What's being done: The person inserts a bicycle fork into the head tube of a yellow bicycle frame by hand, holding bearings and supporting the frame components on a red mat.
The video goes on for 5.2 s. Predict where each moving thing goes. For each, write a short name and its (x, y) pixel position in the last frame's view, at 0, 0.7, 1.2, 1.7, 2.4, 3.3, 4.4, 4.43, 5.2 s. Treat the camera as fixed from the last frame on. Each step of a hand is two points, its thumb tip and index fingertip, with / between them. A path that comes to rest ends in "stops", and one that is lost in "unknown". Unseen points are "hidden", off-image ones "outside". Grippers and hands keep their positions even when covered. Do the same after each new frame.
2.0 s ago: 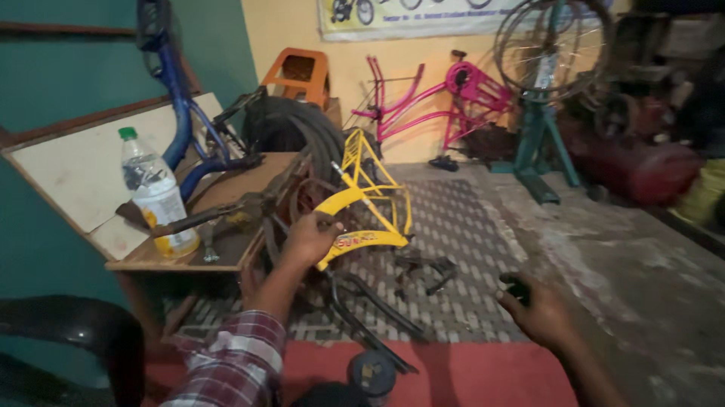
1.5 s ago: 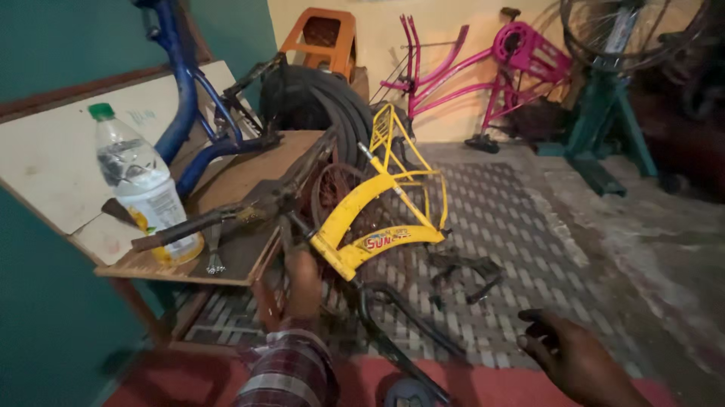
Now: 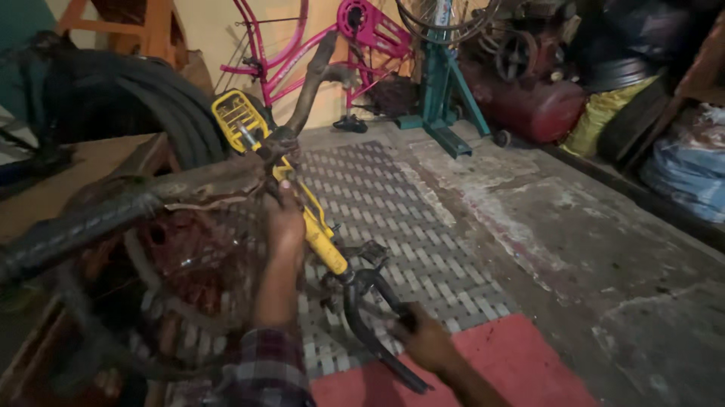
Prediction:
yellow bicycle frame with fork and handlebar: (304, 209) (369, 213) (426, 244) (430, 242) (437, 239) stops
left hand: (285, 184)/(282, 185) (453, 184)/(437, 193) (557, 216)/(522, 224) (563, 217)/(552, 236) (283, 259)/(270, 252) (322, 365)/(323, 362) (397, 378)/(391, 375) (411, 376)/(404, 372) outside
right hand: (390, 323)/(399, 306) (468, 332)/(465, 330) (555, 387)/(547, 384) (604, 335)/(608, 319) (461, 328)/(458, 302) (508, 383)/(502, 341) outside/(583, 386) outside/(600, 391) outside

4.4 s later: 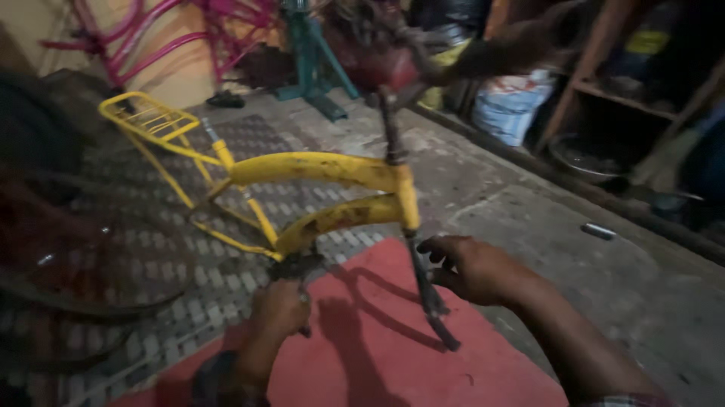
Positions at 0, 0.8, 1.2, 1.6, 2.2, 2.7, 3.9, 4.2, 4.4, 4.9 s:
small packet of ball bearings: hidden (467, 257) (441, 237) (424, 224) (415, 221) (433, 297) hidden hidden hidden (433, 382)
loose steel ball bearings: hidden hidden hidden hidden (407, 241) (383, 246) hidden hidden hidden (403, 274)
left hand: (305, 296)/(299, 296) (461, 270)/(459, 242) (390, 210)/(435, 200) (374, 216)/(417, 193) (362, 215)/(405, 188) (339, 219)/(381, 194) (373, 234)/(420, 209) (372, 234)/(419, 211) (376, 234)/(419, 213) (361, 254)/(396, 232)
right hand: (434, 277)/(424, 248) (477, 277)/(465, 247) (453, 252)/(444, 228) (435, 242)/(423, 217) (428, 239)/(423, 208) (439, 310)/(432, 294) (426, 269)/(423, 252) (421, 268)/(414, 258) (422, 261)/(420, 247) (454, 230)/(452, 228)

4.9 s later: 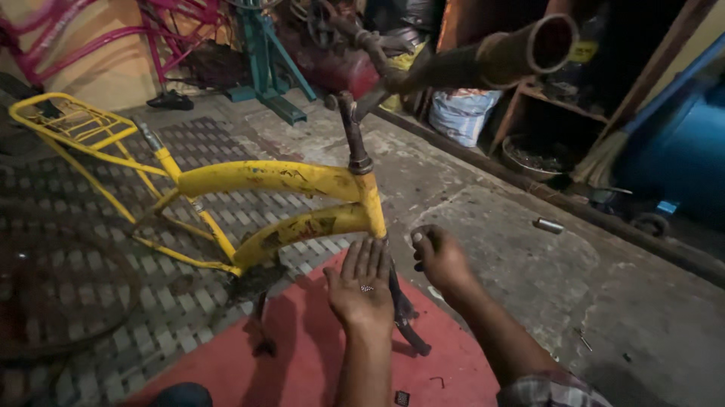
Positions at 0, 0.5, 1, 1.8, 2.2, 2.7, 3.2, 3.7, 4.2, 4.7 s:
right hand: (417, 237)/(415, 234) (406, 244)/(405, 246) (393, 247)/(393, 246) (390, 248)/(391, 248) (395, 249)/(397, 242) (396, 246)/(401, 239) (364, 286)/(366, 286) (394, 254)/(396, 259) (389, 254)/(394, 253) (386, 267)/(386, 264)

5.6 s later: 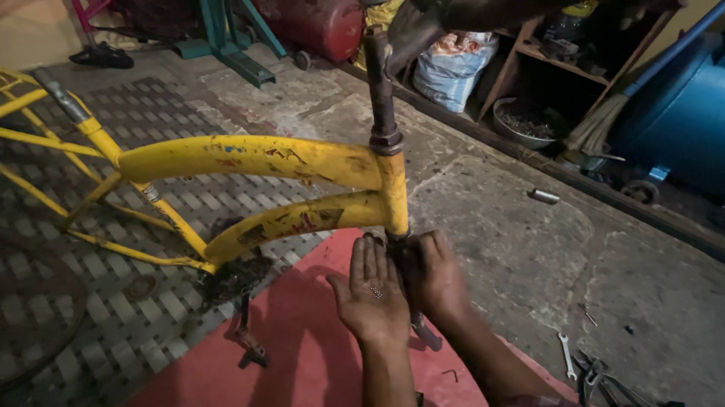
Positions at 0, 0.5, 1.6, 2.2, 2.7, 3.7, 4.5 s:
right hand: (404, 253)/(408, 245) (402, 254)/(407, 243) (414, 262)/(414, 249) (379, 297)/(383, 286) (397, 264)/(399, 256) (403, 250)/(411, 246) (406, 267)/(407, 255)

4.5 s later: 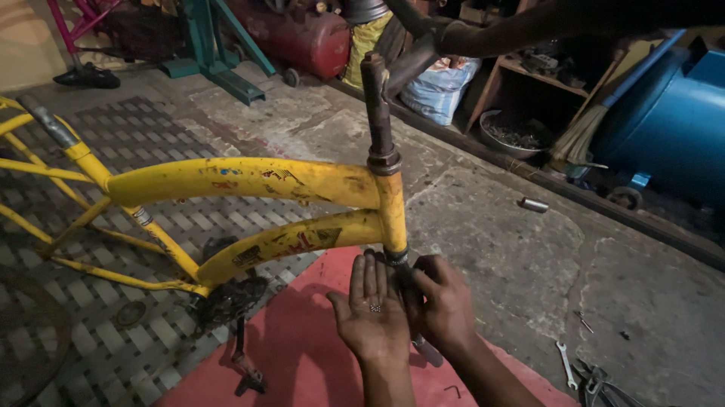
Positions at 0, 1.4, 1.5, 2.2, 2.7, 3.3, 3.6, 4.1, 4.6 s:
loose steel ball bearings: (375, 308) (395, 343) (396, 346) hidden hidden hidden hidden hidden hidden
left hand: (324, 293)/(362, 259) (356, 317)/(400, 269) (346, 331)/(385, 283) (405, 290)/(422, 293) (405, 297)/(417, 305) (404, 295)/(414, 299) (374, 262)/(375, 265) (376, 263)/(377, 267) (379, 263)/(380, 269)
right hand: (405, 284)/(405, 272) (435, 344)/(438, 331) (431, 348)/(429, 342) (428, 292)/(430, 283) (426, 296)/(427, 292) (434, 292)/(431, 291) (470, 251)/(468, 251) (481, 252)/(481, 253) (478, 256)/(477, 256)

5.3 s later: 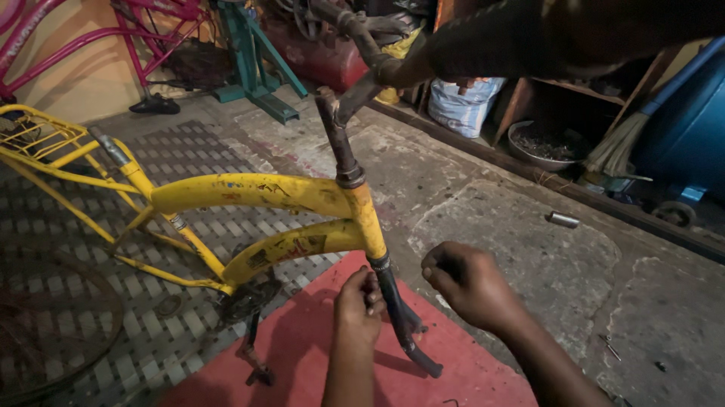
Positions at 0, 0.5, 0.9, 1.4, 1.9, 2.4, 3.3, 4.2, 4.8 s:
left hand: (364, 270)/(369, 278) (370, 282)/(375, 291) (372, 288)/(376, 295) (372, 294)/(378, 296) (374, 280)/(382, 288) (361, 266)/(366, 273) (366, 271)/(368, 275) (312, 290)/(360, 272) (370, 290)/(377, 294)
right hand: (428, 272)/(429, 269) (422, 278)/(425, 276) (422, 279)/(425, 276) (418, 280)/(420, 277) (389, 286)/(392, 277) (404, 277)/(407, 266) (415, 276)/(417, 264) (359, 317)/(361, 312) (381, 289)/(387, 284)

